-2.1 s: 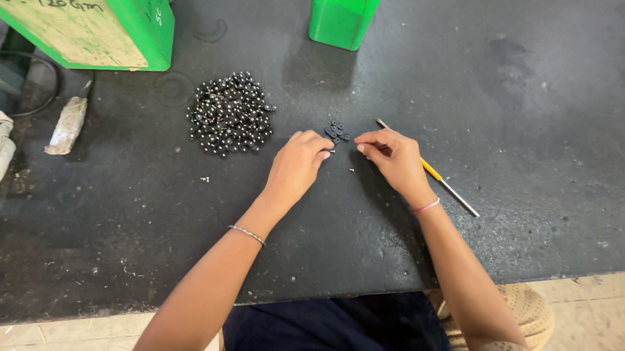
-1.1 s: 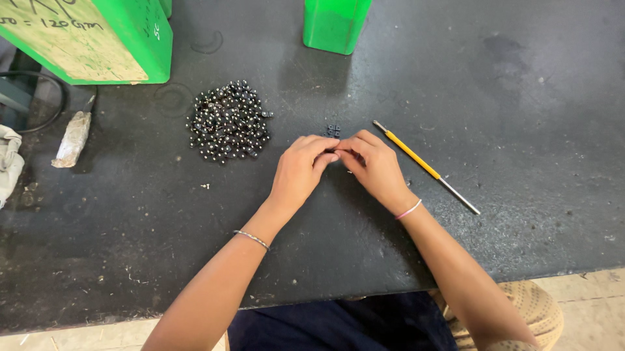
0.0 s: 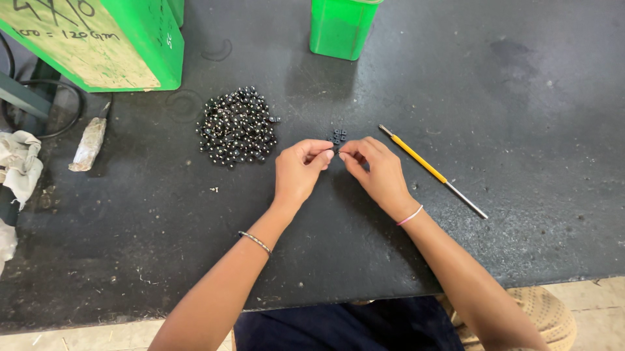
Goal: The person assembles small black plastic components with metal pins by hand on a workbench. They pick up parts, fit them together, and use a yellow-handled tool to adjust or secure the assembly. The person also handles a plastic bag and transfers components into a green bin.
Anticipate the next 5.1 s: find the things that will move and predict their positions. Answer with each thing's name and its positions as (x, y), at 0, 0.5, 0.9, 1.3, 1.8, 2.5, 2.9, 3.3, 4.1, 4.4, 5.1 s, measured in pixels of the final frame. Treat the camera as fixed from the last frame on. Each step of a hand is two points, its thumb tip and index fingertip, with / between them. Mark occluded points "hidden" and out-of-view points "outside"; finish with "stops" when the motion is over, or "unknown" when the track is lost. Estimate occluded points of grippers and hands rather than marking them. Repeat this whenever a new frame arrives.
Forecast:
small black plastic part: (335, 149) (336, 153) (340, 151) (344, 148) (338, 142) (346, 156) (345, 157) (341, 154) hidden hidden hidden
left hand: (330, 152)/(329, 144) (333, 156)/(332, 151) (337, 155)/(337, 150) (341, 154)/(340, 146) (336, 147)/(337, 139) (343, 162)/(341, 156) (341, 163)/(340, 158) (334, 158)/(332, 153) (201, 115)/(202, 109) (200, 111)/(203, 111) (321, 165)/(333, 150)
right hand: (344, 157)/(345, 151) (342, 156)/(345, 150) (348, 153)/(344, 148) (360, 157)/(357, 149) (365, 174)/(364, 170) (354, 158)/(355, 153) (352, 159)/(349, 152) (356, 158)/(351, 143) (380, 146)/(376, 139) (396, 136)/(393, 132) (377, 130)/(373, 125)

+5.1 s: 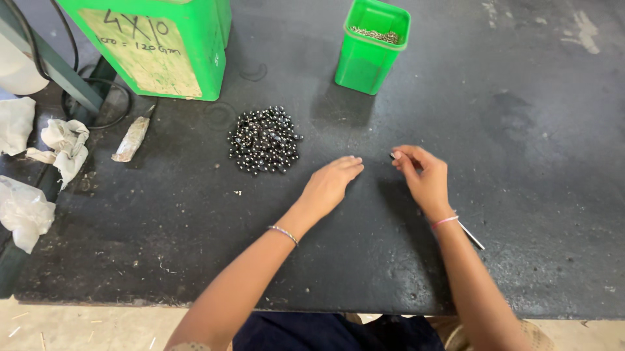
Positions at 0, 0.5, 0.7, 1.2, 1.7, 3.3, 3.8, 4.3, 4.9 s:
left hand: (349, 177)/(360, 166) (333, 160)/(336, 150) (327, 147)/(327, 142) (317, 140)/(318, 138) (337, 128)/(340, 127) (357, 136)/(359, 134) (348, 132)/(350, 130) (329, 126)/(337, 127) (366, 161)/(364, 153)
right hand: (400, 153)/(397, 149) (353, 13)/(354, 5) (346, 27)/(349, 20) (339, 20)/(329, 17) unknown

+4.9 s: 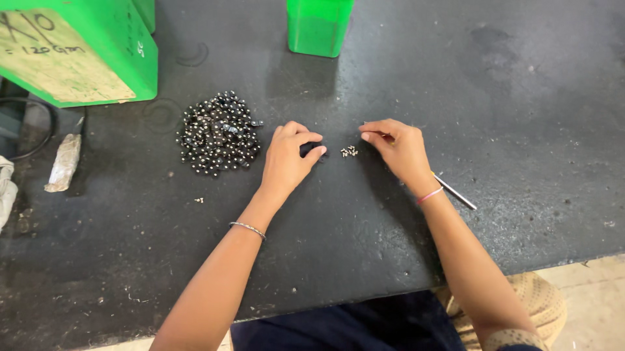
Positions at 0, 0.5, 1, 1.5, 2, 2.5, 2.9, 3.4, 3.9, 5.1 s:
small black plastic part: hidden hidden (342, 151) (339, 148) (338, 149) (340, 150) (341, 151) (343, 155) (330, 141) (342, 148)
left hand: (322, 149)/(318, 140) (325, 140)/(320, 136) (336, 152)/(338, 146) (334, 152)/(336, 145) (337, 155)/(329, 138) (337, 156)/(327, 138) (340, 159)/(332, 139) (340, 160)/(333, 138) (327, 145)/(325, 140) (338, 154)/(337, 149)
right hand: (366, 135)/(365, 127) (371, 152)/(369, 144) (373, 144)/(372, 140) (364, 147)/(363, 142) (360, 150)/(358, 143) (350, 156)/(349, 150) (350, 157)/(350, 151) (350, 158)/(345, 151) (367, 149)/(363, 140) (355, 151)/(352, 144)

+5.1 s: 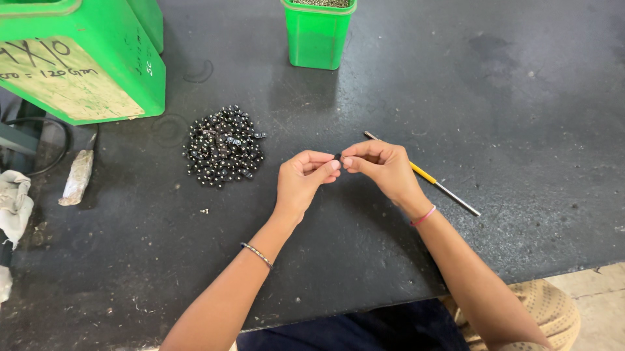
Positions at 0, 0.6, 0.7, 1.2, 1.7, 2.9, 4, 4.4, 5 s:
small black plastic part: hidden hidden hidden hidden hidden (327, 168) (291, 177) (315, 162) (328, 163)
left hand: (334, 164)/(333, 159) (337, 166)/(335, 162) (337, 167)/(336, 163) (331, 165)/(330, 162) (255, 136)/(251, 128) (330, 171)/(321, 168) (288, 183)/(287, 173) (313, 165)/(312, 160) (325, 169)/(324, 161)
right hand: (350, 161)/(347, 154) (348, 162)/(344, 157) (348, 162)/(345, 156) (346, 164)/(341, 152) (362, 143)/(355, 138) (359, 155)/(360, 153) (317, 178)/(314, 169) (336, 164)/(335, 158) (336, 167)/(336, 162)

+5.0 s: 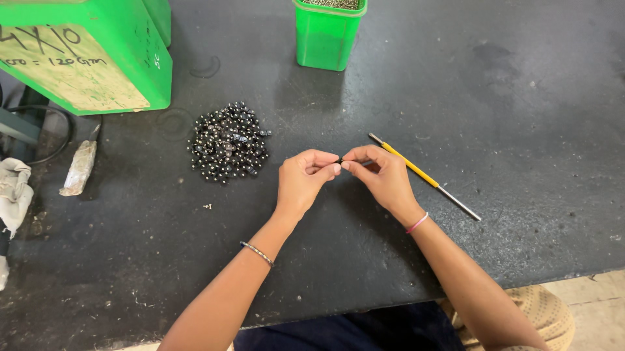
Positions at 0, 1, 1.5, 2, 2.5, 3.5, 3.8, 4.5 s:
small black plastic part: (340, 161) (350, 161) (328, 145) (331, 152) (336, 157) (347, 159) (345, 161) (337, 168)
left hand: (336, 167)/(335, 158) (346, 167)/(346, 158) (328, 150)/(333, 144) (331, 155)/(334, 148) (335, 161)/(339, 154) (344, 165)/(342, 161) (343, 166)/(341, 162) (334, 172)/(334, 167)
right hand: (348, 165)/(348, 160) (356, 164)/(354, 157) (373, 150)/(370, 142) (360, 161)/(358, 153) (365, 165)/(366, 157) (356, 162)/(354, 155) (354, 163)/(352, 157) (345, 170)/(339, 164)

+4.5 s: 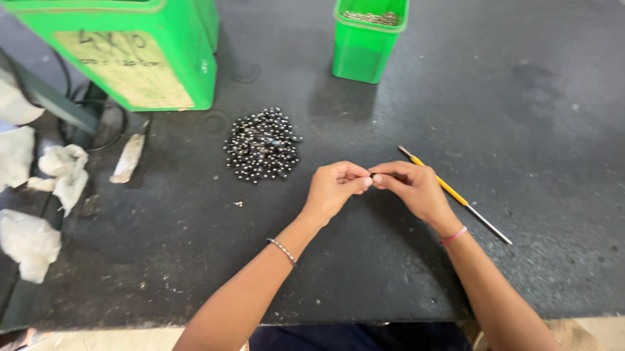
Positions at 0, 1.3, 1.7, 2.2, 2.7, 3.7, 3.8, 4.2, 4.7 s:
yellow-handled metal tool: (454, 195) (454, 195) (454, 195) (461, 183) (436, 172) (445, 175) stops
small black plastic part: hidden (368, 183) (376, 172) (368, 155) (367, 151) (366, 156) (367, 156) (365, 155) (361, 151)
left hand: (368, 180)/(368, 175) (367, 186)/(363, 183) (373, 177)/(373, 168) (363, 157)/(364, 155) (363, 158)/(364, 143) (365, 161)/(366, 153) (365, 161)/(366, 153) (363, 161)/(364, 152) (360, 156)/(361, 148)
right hand: (379, 178)/(374, 173) (371, 180)/(374, 181) (402, 160)/(396, 159) (439, 160)/(446, 156) (410, 167)/(414, 157) (412, 165)/(417, 167) (412, 165)/(418, 168) (412, 166)/(411, 164) (412, 165)/(412, 154)

